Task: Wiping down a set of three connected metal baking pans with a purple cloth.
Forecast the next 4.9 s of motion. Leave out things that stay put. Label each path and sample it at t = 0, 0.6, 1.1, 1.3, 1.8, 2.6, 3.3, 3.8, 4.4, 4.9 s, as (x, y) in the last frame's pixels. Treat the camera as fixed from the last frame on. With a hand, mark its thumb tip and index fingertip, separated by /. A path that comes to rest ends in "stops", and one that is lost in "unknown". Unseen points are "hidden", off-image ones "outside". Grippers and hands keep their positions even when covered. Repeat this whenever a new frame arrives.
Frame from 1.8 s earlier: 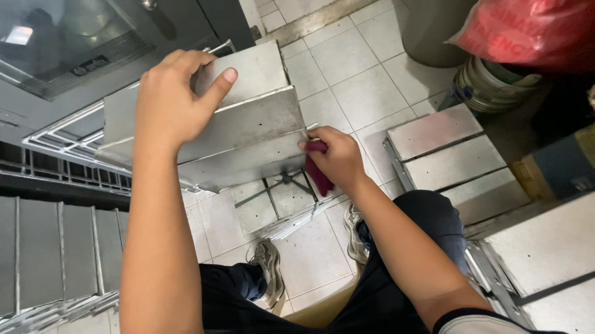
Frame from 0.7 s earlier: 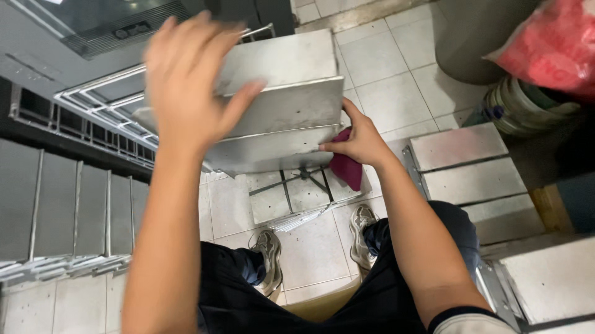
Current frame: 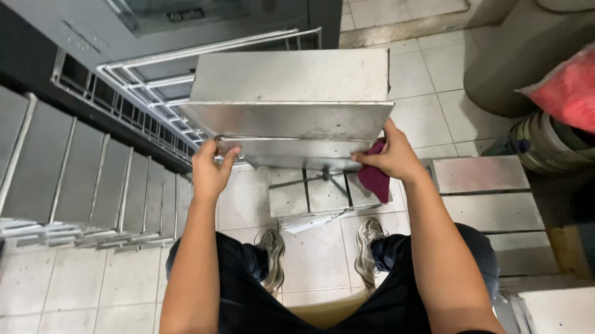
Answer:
set of three connected metal baking pans: (293, 111) (297, 109) (312, 117) (314, 112) (309, 111) (303, 110) (301, 109) (263, 116) (300, 115) (309, 110)
purple cloth: (374, 176) (377, 176) (380, 179) (378, 176) (376, 177) (372, 175) (375, 174) (409, 120) (384, 135) (392, 127)
left hand: (238, 150)/(224, 153) (249, 155)/(234, 127) (249, 159)/(243, 136) (251, 155)/(244, 132) (249, 147)/(242, 130) (253, 154)/(249, 149) (246, 148)/(246, 145) (224, 152)/(211, 144) (326, 87)/(308, 20) (332, 75)/(320, 48)
right hand: (353, 161)/(366, 125) (357, 167)/(367, 134) (362, 163)/(366, 138) (361, 160)/(365, 133) (358, 165)/(362, 134) (361, 164)/(365, 130) (361, 164)/(371, 126) (416, 108)/(420, 105) (388, 143)/(392, 122) (412, 132)/(400, 118)

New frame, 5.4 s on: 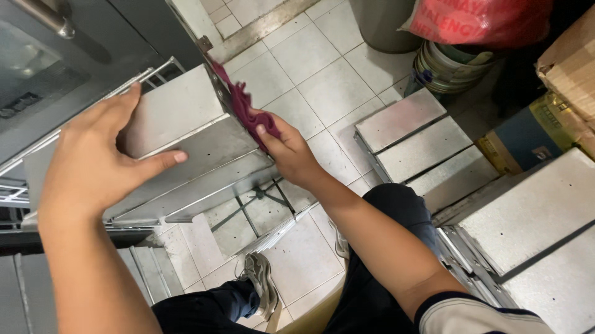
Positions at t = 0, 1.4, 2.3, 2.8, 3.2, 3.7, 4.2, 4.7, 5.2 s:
set of three connected metal baking pans: (158, 160) (174, 160) (181, 159) (173, 152) (166, 150) (139, 170) (209, 219) (217, 220) (217, 220)
purple cloth: (247, 113) (277, 143) (269, 144) (280, 161) (285, 158) (301, 139) (285, 152) (285, 160) (261, 166)
left hand: (179, 159)/(135, 87) (178, 163)/(145, 96) (175, 165)/(144, 98) (181, 157)/(150, 92) (170, 152)/(148, 79) (37, 130)/(46, 124) (124, 226)/(143, 225) (146, 213)/(156, 218) (150, 211)/(160, 217)
right hand: (259, 127)/(248, 112) (282, 130)/(272, 131) (285, 163)/(269, 154) (283, 163)/(273, 169) (289, 152)/(284, 147) (315, 129)/(310, 120) (268, 154)/(270, 124) (270, 165)/(265, 135) (252, 197)/(248, 146)

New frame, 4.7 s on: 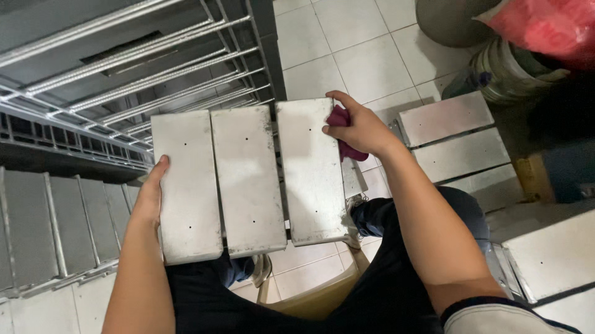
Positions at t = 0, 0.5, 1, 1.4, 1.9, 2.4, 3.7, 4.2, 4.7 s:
set of three connected metal baking pans: (248, 178) (249, 178) (250, 172) (251, 162) (248, 157) (250, 164) (248, 161) (265, 112) (295, 104)
purple cloth: (342, 130) (319, 131) (319, 130) (314, 207) (318, 204) (314, 220) (363, 167) (435, 104) (415, 35)
left hand: (170, 152)/(174, 160) (174, 150)/(177, 159) (168, 154)/(181, 156) (174, 141)/(178, 145) (169, 144)/(177, 149) (169, 146)/(167, 149) (160, 146)/(170, 151) (181, 174)/(169, 152) (234, 189)/(220, 149)
right hand: (325, 132)/(325, 96) (302, 163)/(307, 104) (301, 158)/(305, 100) (312, 231)/(311, 216) (317, 216)/(321, 217) (314, 233)/(317, 229) (334, 142)/(340, 133) (387, 146)/(389, 76) (399, 118)/outside

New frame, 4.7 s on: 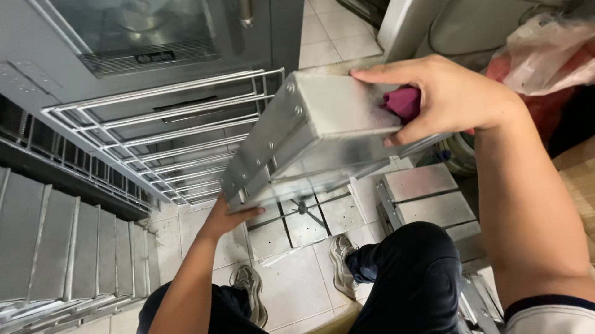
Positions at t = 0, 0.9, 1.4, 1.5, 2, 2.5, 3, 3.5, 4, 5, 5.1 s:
set of three connected metal baking pans: (325, 144) (316, 164) (317, 169) (320, 169) (335, 156) (319, 166) (318, 170) (321, 163) (317, 167) (316, 157) (316, 157)
purple cloth: (403, 103) (360, 105) (430, 49) (387, 86) (251, 158) (371, 94) (334, 113) (273, 130) (376, 89) (365, 156) (366, 155)
left hand: (263, 211)/(251, 182) (286, 199)/(237, 154) (258, 209)/(233, 158) (268, 211)/(232, 155) (285, 195)/(237, 160) (281, 200)/(244, 156) (283, 198)/(245, 154) (283, 196)/(244, 150) (279, 196)/(242, 151) stops
right hand: (396, 143)/(354, 78) (350, 145)/(331, 64) (428, 52)/(425, 33) (390, 90)/(387, 77) (261, 192)/(234, 171) (350, 106)/(362, 98) (348, 128)/(332, 104) (278, 157)/(269, 137) (372, 99)/(375, 98) (344, 171)/(364, 152) (346, 167)/(357, 150)

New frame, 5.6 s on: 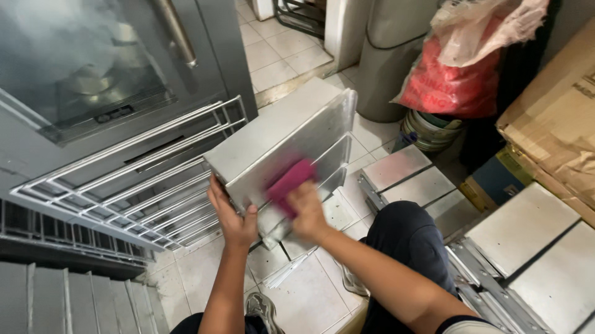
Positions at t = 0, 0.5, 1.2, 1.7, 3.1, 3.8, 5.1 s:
set of three connected metal baking pans: (282, 162) (282, 162) (291, 154) (288, 155) (284, 157) (280, 158) (285, 165)
purple cloth: (291, 184) (276, 175) (261, 190) (258, 224) (291, 207) (320, 124) hidden
left hand: (259, 208)/(215, 174) (252, 209)/(208, 178) (259, 199)/(212, 169) (229, 216)/(210, 169) (248, 199)/(211, 167) (249, 203)/(210, 172) (228, 183)/(205, 161)
right hand: (288, 211)/(282, 192) (285, 204)/(269, 185) (275, 221)/(255, 199) (274, 248)/(249, 230) (298, 232)/(285, 212) (312, 153)/(311, 125) (336, 138)/(331, 141)

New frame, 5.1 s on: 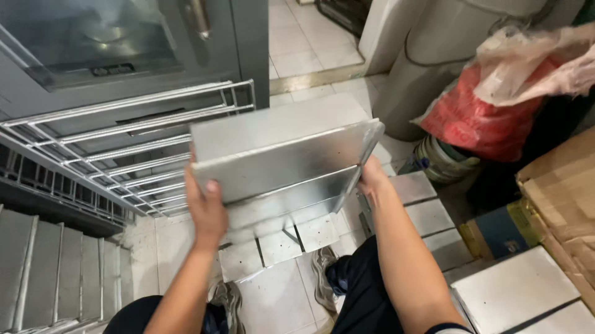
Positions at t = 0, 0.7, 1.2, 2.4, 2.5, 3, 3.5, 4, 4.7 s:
set of three connected metal baking pans: (284, 167) (243, 164) (270, 166) (281, 168) (277, 165) (270, 164) (268, 159) (268, 158) (265, 154)
purple cloth: hidden (340, 173) (343, 173) (334, 184) (335, 182) (331, 183) (336, 181) (320, 185) (313, 204)
left hand: (213, 178)/(196, 146) (145, 127)/(169, 102) (305, 144)/(292, 104) (316, 128)/(297, 122) (314, 124)/(295, 119) (303, 125)/(286, 117) (301, 118)/(285, 112) (298, 119)/(284, 114) (292, 113)/(277, 110)
right hand: (345, 148)/(340, 151) (335, 175)/(324, 153) (339, 175)/(339, 151) (315, 208)/(312, 205) (322, 202)/(316, 194) (327, 204)/(314, 185) (356, 175)/(344, 169) (318, 202)/(314, 183) (305, 227)/(307, 205)

